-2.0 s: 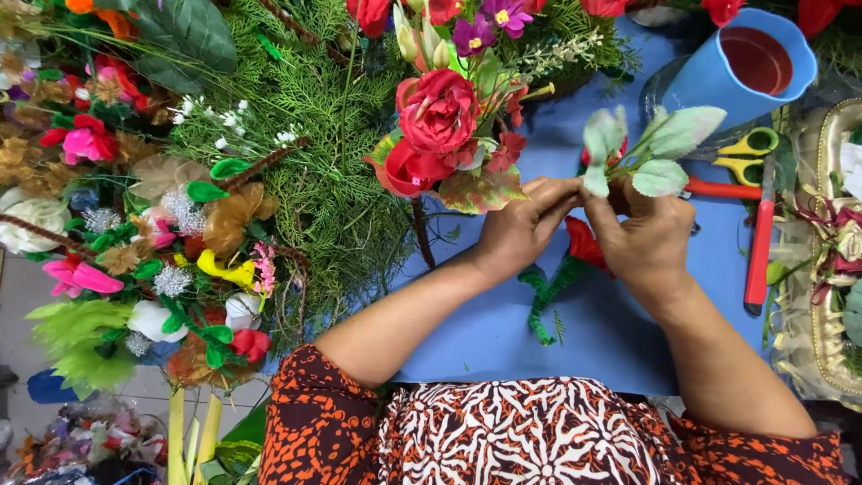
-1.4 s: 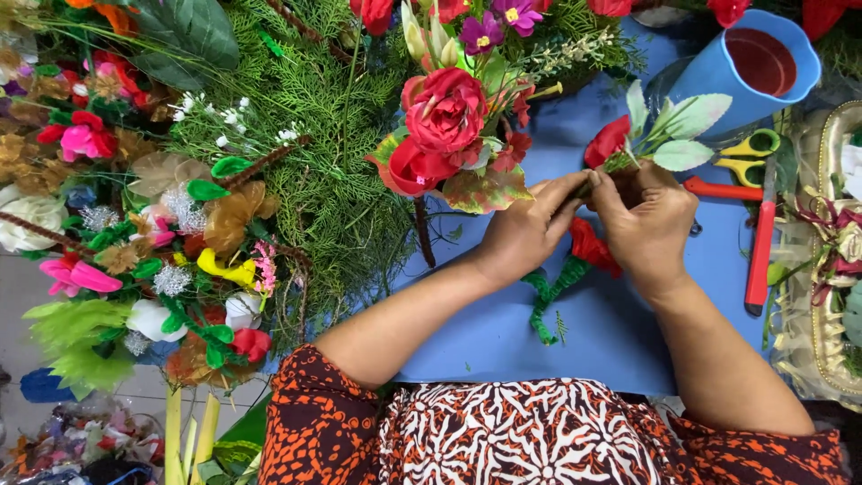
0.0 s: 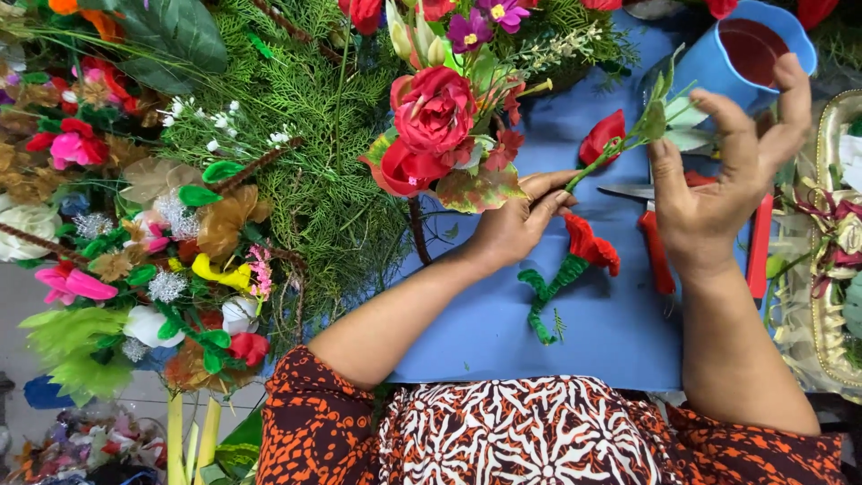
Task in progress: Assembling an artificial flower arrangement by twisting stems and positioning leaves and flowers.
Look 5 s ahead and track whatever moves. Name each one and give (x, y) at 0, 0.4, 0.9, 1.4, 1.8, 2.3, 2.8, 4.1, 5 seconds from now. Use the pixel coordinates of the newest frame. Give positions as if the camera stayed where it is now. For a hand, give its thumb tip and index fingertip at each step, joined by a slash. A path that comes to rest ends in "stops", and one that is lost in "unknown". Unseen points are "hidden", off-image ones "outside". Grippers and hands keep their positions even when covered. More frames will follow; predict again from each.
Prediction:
artificial leaf sprig with green stem: (644, 132) (638, 135) (639, 139) (639, 139) (636, 141) (633, 137) (625, 133) (635, 163) (638, 160)
left hand: (563, 196)/(578, 174) (564, 197)/(580, 176) (569, 203)/(582, 183) (564, 196)/(580, 188) (567, 202)/(584, 183) (568, 203)/(585, 188) (554, 188)/(569, 180) (551, 181)/(563, 182) (563, 193)/(576, 200)
right hand: (661, 131)/(691, 95) (630, 145)/(652, 137) (619, 148)/(646, 147) (618, 148)/(647, 151) (619, 148)/(640, 149) (631, 146)/(620, 166) (648, 164)/(696, 120) (588, 184)/(570, 151) (581, 183)/(576, 168)

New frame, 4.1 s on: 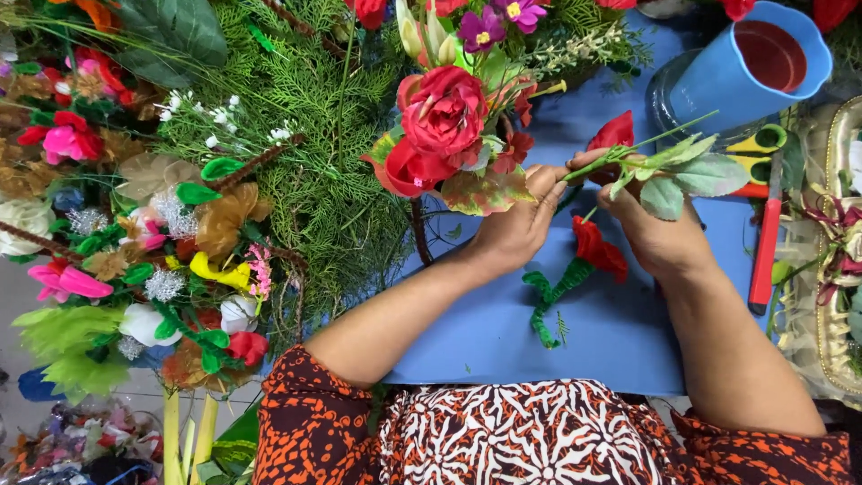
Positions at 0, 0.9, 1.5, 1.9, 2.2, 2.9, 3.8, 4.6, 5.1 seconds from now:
artificial leaf sprig with green stem: (646, 166) (650, 163) (647, 159) (651, 162) (655, 158) (629, 136) (637, 134) (630, 145) (627, 150)
left hand: (560, 183)/(572, 184) (572, 195)/(585, 202) (569, 192)/(582, 207) (582, 184)/(588, 204) (587, 189)/(598, 198) (569, 184)/(597, 194) (566, 191)/(587, 191) (566, 194)/(582, 188) (566, 183)/(581, 183)
right hand: (598, 187)/(580, 153) (590, 185)/(585, 170) (605, 171)/(575, 165) (596, 174)/(570, 172) (580, 168)/(578, 170) (624, 160)/(659, 152) (650, 138)/(656, 137) (631, 159)/(618, 146) (593, 174)/(600, 160)

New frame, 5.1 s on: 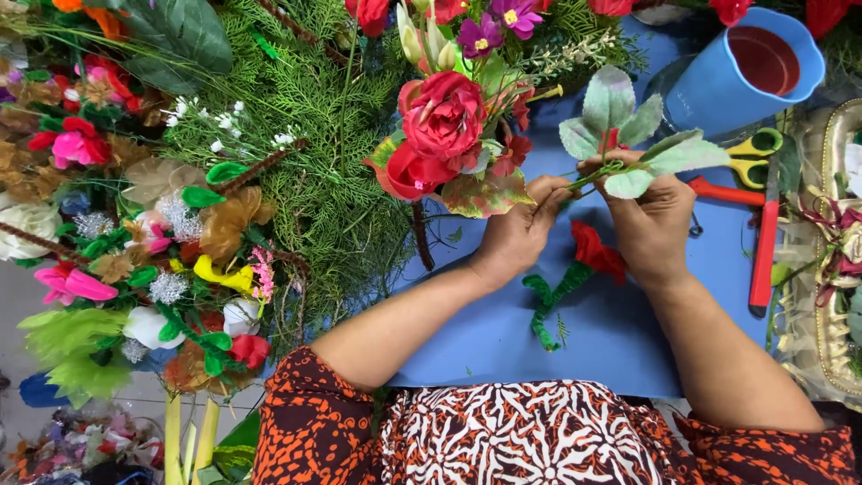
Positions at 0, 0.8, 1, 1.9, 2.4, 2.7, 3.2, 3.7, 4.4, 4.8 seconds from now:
artificial leaf sprig with green stem: (624, 152) (628, 147) (629, 149) (652, 177) (650, 170) (643, 159) (649, 167) (646, 173) (640, 167) (628, 162)
left hand: (564, 185)/(579, 185) (565, 198)/(582, 204) (576, 186)/(582, 219) (571, 196)/(574, 210) (573, 204)/(577, 220) (561, 199)/(568, 207) (561, 200)/(569, 212) (578, 212)/(584, 162) (567, 199)/(577, 189) (564, 195)/(570, 192)
right hand: (590, 177)/(597, 162) (606, 172)/(603, 162) (605, 170)/(602, 165) (603, 172)/(599, 179) (611, 161)/(605, 195) (601, 165)/(601, 191) (593, 187)/(599, 196) (603, 190)/(600, 190) (593, 187)/(596, 182) (586, 174)/(583, 175)

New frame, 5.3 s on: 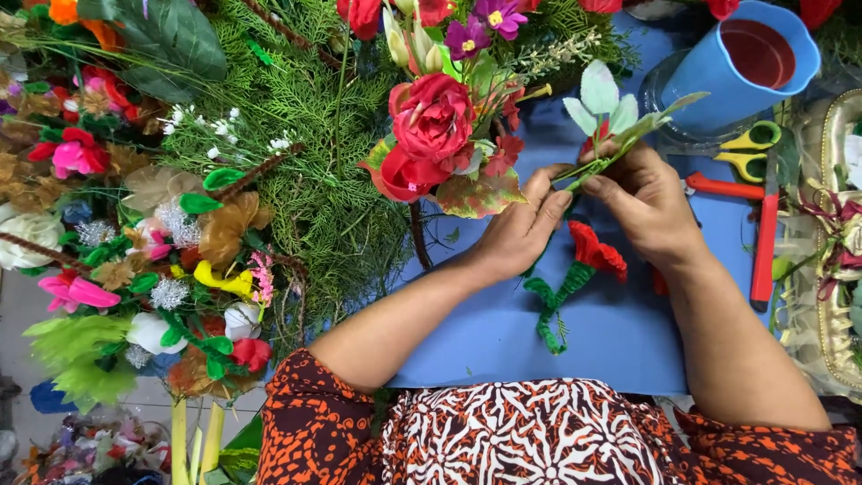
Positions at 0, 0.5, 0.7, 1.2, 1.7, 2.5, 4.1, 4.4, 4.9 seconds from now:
artificial leaf sprig with green stem: (614, 144) (623, 138) (624, 136) (594, 147) (577, 134) (570, 142) (567, 147) (569, 148) (572, 142)
left hand: (561, 194)/(573, 173) (569, 201)/(584, 163) (585, 211)/(589, 161) (625, 177)/(621, 159) (611, 151)/(605, 151) (605, 149)/(599, 142) (609, 135)/(598, 138) (600, 155)/(597, 140) (588, 146)/(603, 141)
right hand: (589, 180)/(591, 158) (622, 170)/(611, 152) (635, 165)/(627, 142) (632, 169)/(641, 151) (589, 207)/(644, 163) (626, 178)/(622, 170) (625, 157)/(624, 149) (623, 174)/(620, 164) (612, 184)/(616, 152)

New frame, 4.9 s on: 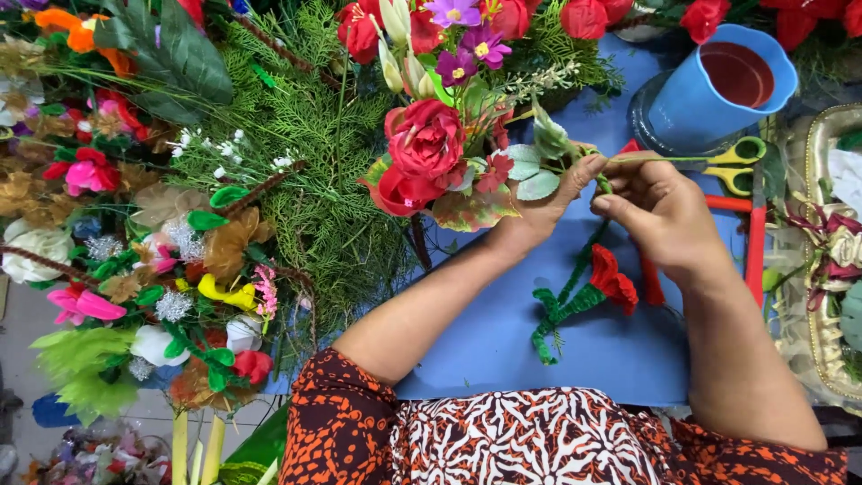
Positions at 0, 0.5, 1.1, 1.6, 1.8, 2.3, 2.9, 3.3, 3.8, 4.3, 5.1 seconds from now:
left hand: (576, 163)/(590, 159) (587, 163)/(591, 148) (586, 149)/(583, 150) (590, 158)/(585, 148) (594, 163)/(588, 150) (600, 157)/(596, 150) (608, 160)/(603, 140) (583, 174)/(598, 158) (596, 166)/(597, 157) (587, 169)/(584, 156) (589, 167)/(586, 163)
right hand: (600, 200)/(604, 168) (609, 205)/(615, 180) (598, 198)/(612, 177) (605, 193)/(617, 178) (610, 193)/(621, 183) (604, 193)/(598, 194) (602, 193)/(630, 157) (599, 207)/(617, 179) (601, 202)/(623, 181) (605, 191)/(617, 188) (608, 189)/(622, 195)

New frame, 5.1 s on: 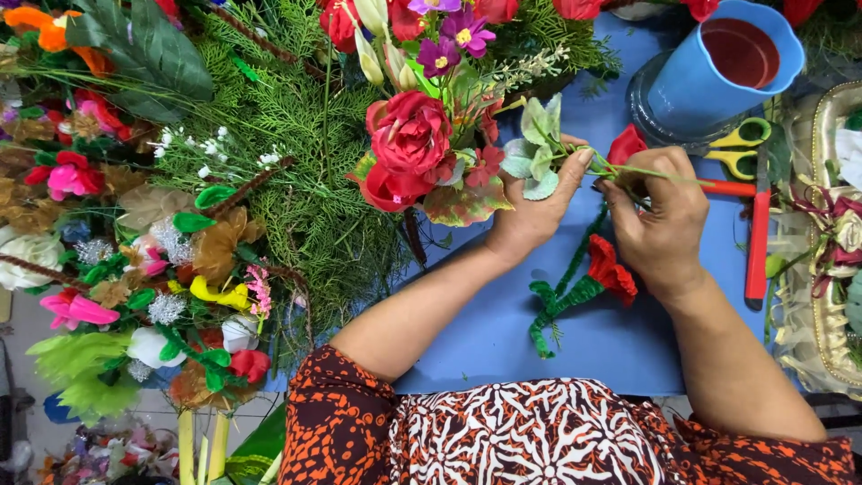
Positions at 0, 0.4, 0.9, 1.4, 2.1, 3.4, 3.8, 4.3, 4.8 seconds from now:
artificial leaf sprig with green stem: (550, 148) (546, 145) (554, 147) (603, 125) (629, 118) (636, 116) (625, 124) (618, 125) (612, 138)
left hand: (584, 155)/(581, 151) (596, 138)/(569, 144) (584, 154)/(586, 142) (607, 176)/(603, 127) (598, 165)/(605, 153) (611, 175)/(609, 153) (599, 174)/(595, 163) (590, 174)/(589, 169) (604, 172)/(616, 150)
right hand: (605, 177)/(620, 183) (596, 178)/(603, 184) (611, 192)/(629, 171) (636, 167)/(631, 158) (624, 177)/(602, 187) (628, 178)/(619, 197) (617, 192)/(618, 219) (605, 191)/(611, 219) (612, 188)/(607, 213)

